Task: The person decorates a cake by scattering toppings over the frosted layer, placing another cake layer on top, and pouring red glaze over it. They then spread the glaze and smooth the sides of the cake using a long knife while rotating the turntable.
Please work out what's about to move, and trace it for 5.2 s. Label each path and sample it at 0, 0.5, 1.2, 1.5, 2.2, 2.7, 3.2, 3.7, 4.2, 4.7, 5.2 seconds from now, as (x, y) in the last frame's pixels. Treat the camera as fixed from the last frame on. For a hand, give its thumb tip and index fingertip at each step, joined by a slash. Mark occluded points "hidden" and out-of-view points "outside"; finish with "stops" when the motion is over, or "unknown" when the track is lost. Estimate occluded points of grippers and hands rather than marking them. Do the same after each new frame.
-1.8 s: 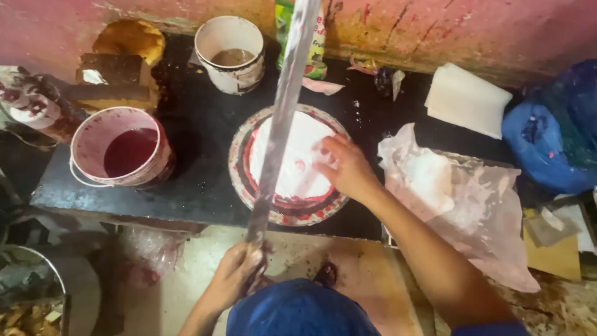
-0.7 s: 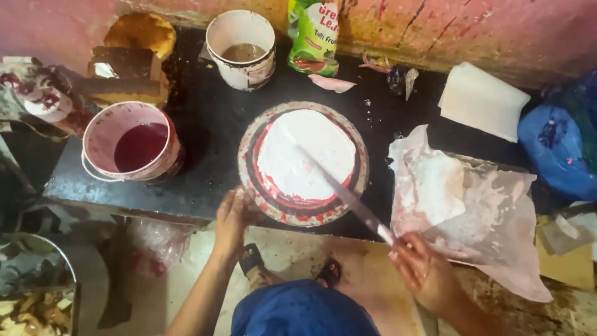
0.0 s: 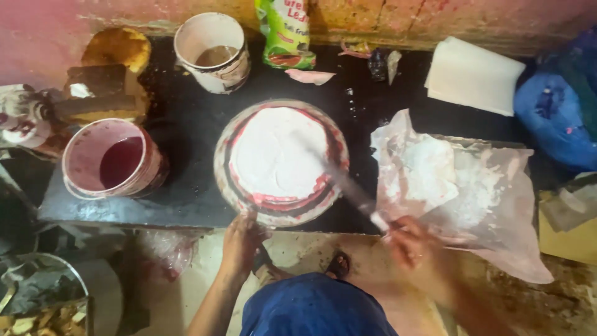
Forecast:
long palette knife: (354, 191) (472, 186) hidden hidden hidden (285, 119) stops
green tutti frutti packet: (285, 32) (285, 32) (285, 32) (308, 19) outside (169, 171) (224, 181) (233, 143) (201, 104) (294, 43) (321, 38)
left hand: (247, 218)/(254, 219) (268, 218)/(279, 225) (43, 197)/(54, 189) (69, 172)/(80, 162) (126, 94)/(175, 102) (79, 148)/(116, 136) (110, 148)/(143, 138) (145, 131)/(150, 120) (126, 111)/(147, 101) (231, 50)/(249, 47) (272, 45)/(285, 43)
right hand: (391, 244)/(388, 234) (474, 228)/(482, 218) (301, 55)/(302, 32) (300, 9)/outside outside (126, 163)/(89, 147) (147, 171)/(140, 157) (185, 138)/(189, 127) (260, 110)/(257, 99) (268, 132)/(258, 122) (287, 102)/(274, 97)

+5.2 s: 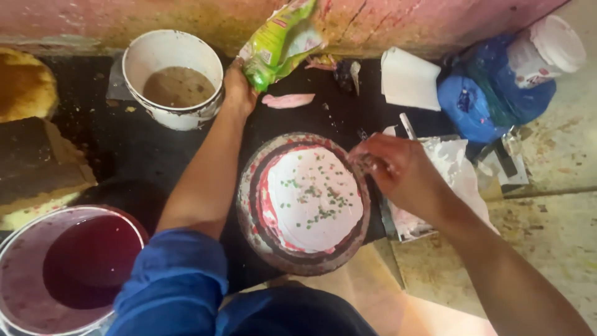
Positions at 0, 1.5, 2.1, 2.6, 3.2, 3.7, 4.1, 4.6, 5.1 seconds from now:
green tutti frutti packet: (282, 45) (262, 53) stops
round golden sponge cake layer: (21, 86) (21, 86) (21, 86) (21, 86) outside outside outside (303, 174) (296, 193)
left hand: (239, 60)/(251, 56) outside outside outside outside outside outside (305, 172)/(291, 146) (274, 199)/(263, 170)
right hand: (371, 160)/(354, 156) (308, 183)/(292, 167) (333, 172)/(329, 166) (325, 186)/(322, 174) (311, 183)/(312, 169) unknown

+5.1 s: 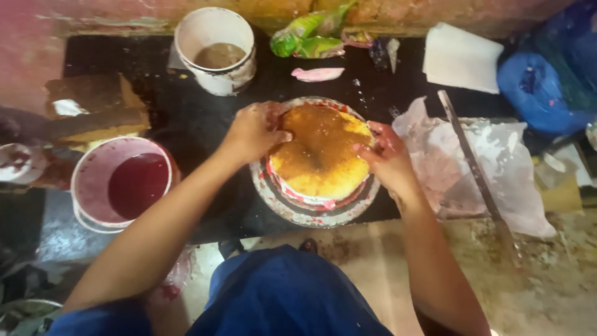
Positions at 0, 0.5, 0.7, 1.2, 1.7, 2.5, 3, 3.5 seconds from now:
pink bucket of red glaze: (124, 183) (124, 183) (124, 183) (124, 183) (124, 183) (151, 168) (216, 81) (247, 65)
left hand: (289, 138)/(283, 113) (281, 147)/(277, 130) (280, 148)/(277, 131) (313, 167)/(312, 144) (89, 196)/(52, 194) (108, 184)/(104, 175) (156, 61)/(145, 52) (214, 18)/outside
right hand: (354, 146)/(365, 125) (361, 149)/(368, 137) (362, 149)/(368, 136) (366, 154)/(367, 141) (349, 183)/(349, 155) (367, 204)/(361, 206) (350, 154)/(338, 148) (307, 102)/(296, 102)

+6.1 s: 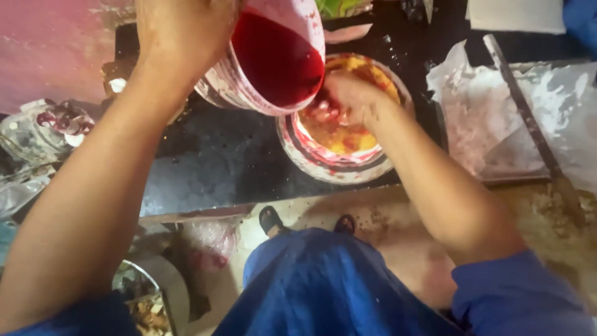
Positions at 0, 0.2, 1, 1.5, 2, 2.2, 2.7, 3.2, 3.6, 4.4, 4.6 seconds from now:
pink bucket of red glaze: hidden (266, 54) (263, 52) (272, 57) (298, 64) (311, 67) (310, 64) (264, 64) (246, 64) (246, 79) (237, 74)
right hand: (306, 93)/(311, 107) (310, 92)/(311, 105) (310, 96)/(308, 103) (315, 97)/(313, 103) (340, 103)/(338, 111) (351, 110)/(353, 119) (381, 105)/(381, 115) (309, 112)/(303, 117) (327, 105)/(321, 99) (289, 55)/(302, 62) (329, 55)/(339, 69)

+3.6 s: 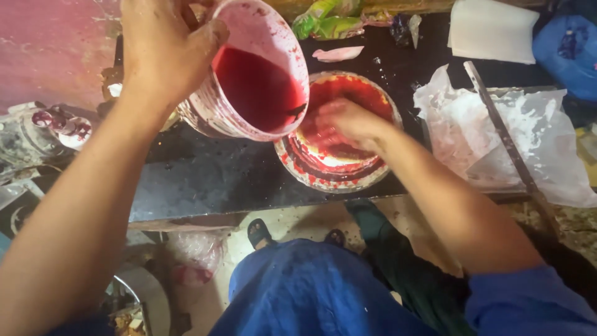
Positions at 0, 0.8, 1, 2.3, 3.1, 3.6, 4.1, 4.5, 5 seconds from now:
long palette knife: (512, 149) (512, 149) (512, 149) (512, 149) (512, 149) (512, 149) (512, 149) (512, 149) (525, 137)
round cake turntable: (338, 132) (338, 132) (338, 132) (338, 132) (338, 132) (338, 132) (338, 132) (338, 132) (359, 133)
round golden sponge cake layer: (343, 119) (343, 119) (343, 119) (343, 119) (343, 119) (343, 119) (343, 119) (343, 119) (367, 121)
pink bucket of red glaze: (247, 71) (246, 86) (238, 81) (218, 111) (209, 115) (215, 120) (179, 171) (185, 176) (185, 176)
left hand: (215, 25)/(207, 10) (202, 46)/(196, 34) (190, 50)/(189, 45) (175, 88)/(171, 77) (164, 96)/(159, 76) (169, 109)/(165, 93) (149, 184)/(145, 172) (199, 167)/(195, 156) (317, 185)/(304, 170)
right hand: (321, 115)/(315, 109) (286, 66)/(299, 73) (325, 68)/(334, 81) (317, 107)/(320, 118) (371, 63)/(364, 70) (396, 105)/(389, 110) (385, 107)/(384, 105) (409, 155)/(410, 146) (553, 195)/(563, 179)

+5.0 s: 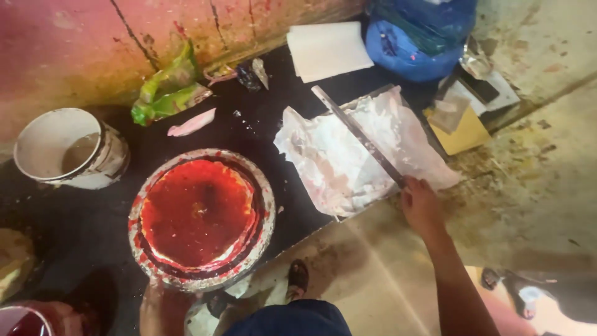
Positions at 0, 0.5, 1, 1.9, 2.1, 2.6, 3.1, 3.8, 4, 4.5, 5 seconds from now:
long palette knife: (371, 149) (305, 173) (290, 210) (168, 175) (157, 178) (172, 188) (173, 189) (173, 187) (176, 188) (175, 187) (183, 190)
round cake turntable: (201, 220) (217, 212) (202, 217) (175, 220) (174, 222) (170, 221) (176, 217) (168, 217) (176, 213) (169, 215) (163, 217)
round golden sponge cake layer: (199, 211) (213, 205) (199, 210) (169, 213) (168, 215) (166, 213) (173, 209) (164, 208) (173, 203) (166, 206) (158, 208)
left hand: (190, 278)/(176, 264) (159, 263)/(183, 252) (173, 270)/(194, 269) (168, 279)/(202, 268) (137, 264)/(178, 249) (131, 262)/(173, 243) (127, 255)/(171, 234) (140, 264)/(185, 243) (133, 253)/(180, 233) (123, 255)/(168, 230) (121, 262)/(168, 237)
right hand: (405, 193)/(406, 178) (316, 223)/(312, 207) (292, 262)/(291, 243) (131, 232)/(114, 220) (123, 242)/(106, 227) (136, 230)/(116, 219) (139, 230)/(123, 215) (145, 232)/(116, 208) (145, 232)/(129, 213) (144, 229)/(125, 210) (151, 234)/(142, 220)

